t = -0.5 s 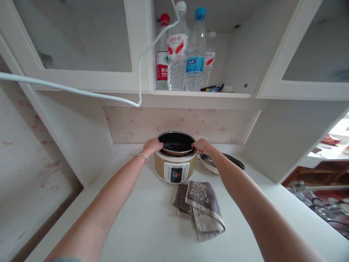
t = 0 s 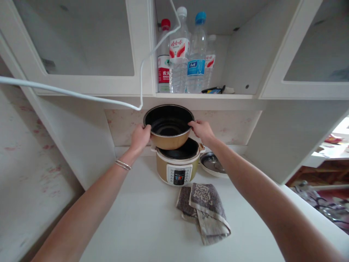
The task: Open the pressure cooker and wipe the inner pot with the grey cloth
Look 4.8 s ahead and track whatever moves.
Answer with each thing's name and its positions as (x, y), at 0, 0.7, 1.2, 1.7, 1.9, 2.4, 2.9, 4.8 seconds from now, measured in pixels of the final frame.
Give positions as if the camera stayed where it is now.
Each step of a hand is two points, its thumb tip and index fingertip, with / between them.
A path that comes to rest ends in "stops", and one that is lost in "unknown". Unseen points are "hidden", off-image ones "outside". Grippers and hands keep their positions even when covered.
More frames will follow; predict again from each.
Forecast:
gold inner pot with black interior: (169, 126) (119, 177) (131, 191) (137, 187) stops
grey patterned cloth: (204, 210) (204, 210) (204, 210) (204, 210) (204, 210) (203, 207) (189, 209) (137, 172)
left hand: (148, 127)/(149, 131) (93, 187)/(92, 193) (109, 197)/(110, 201) (118, 207)/(117, 208) (172, 228)/(171, 226) (227, 246)/(212, 206) (189, 218)/(188, 206) (135, 176)/(133, 177)
right hand: (189, 123)/(191, 128) (145, 166)/(149, 172) (154, 180)/(156, 185) (175, 199)/(176, 205) (202, 213)/(202, 220) (238, 228)/(234, 224) (200, 212)/(193, 214) (153, 185)/(154, 179)

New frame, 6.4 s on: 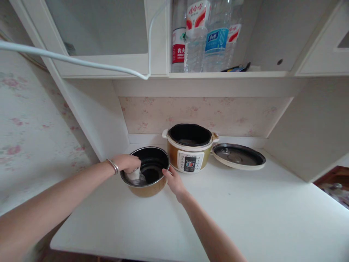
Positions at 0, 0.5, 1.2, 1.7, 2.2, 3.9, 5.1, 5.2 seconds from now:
grey patterned cloth: (135, 175) (147, 162) (140, 168) (156, 166) hidden (145, 170) (147, 163) (152, 162)
left hand: (131, 171)/(134, 174) (144, 157)/(145, 160) (135, 166)/(135, 165) (162, 161)/(161, 166) unknown
right hand: (164, 170)/(162, 166) (163, 170)/(162, 166) (164, 170)/(172, 164) (164, 170)/(166, 166) (164, 170)/(163, 177) stops

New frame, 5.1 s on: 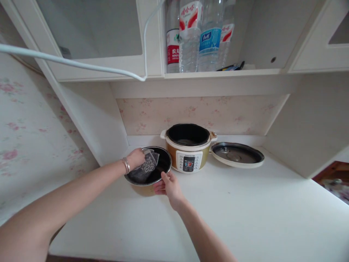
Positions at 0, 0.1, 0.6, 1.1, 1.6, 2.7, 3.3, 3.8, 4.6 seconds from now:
gold inner pot with black interior: (148, 170) (148, 170) (150, 169) (148, 170) (139, 173) (136, 172) (134, 171) (140, 168) (136, 169)
grey patterned cloth: (146, 164) (151, 163) (153, 160) (145, 162) (172, 161) (170, 178) (170, 181) stops
left hand: (141, 163)/(141, 166) (149, 159)/(151, 162) (152, 156)/(152, 157) (139, 156)/(139, 159) (183, 179)/(190, 173) (128, 185)/(130, 186) (151, 180)/(157, 170) (126, 178)/(126, 183) (123, 176)/(128, 173)
right hand: (162, 171)/(163, 176) (162, 171)/(163, 176) (163, 170)/(163, 176) (166, 170)/(164, 178) (186, 161)/(180, 161) (162, 183)/(169, 174) (162, 181)/(169, 174) (163, 186)/(169, 179) (162, 179)/(166, 172)

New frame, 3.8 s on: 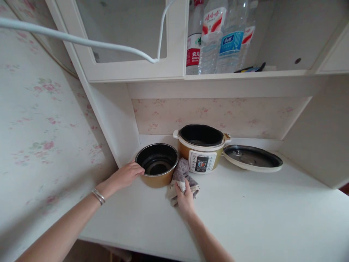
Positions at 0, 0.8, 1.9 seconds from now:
gold inner pot with black interior: (157, 164) (154, 165) (150, 167)
left hand: (143, 173)/(143, 178) (140, 171)/(144, 169) (136, 176)/(140, 173)
right hand: (177, 183)/(182, 177) (176, 177)/(179, 171) unknown

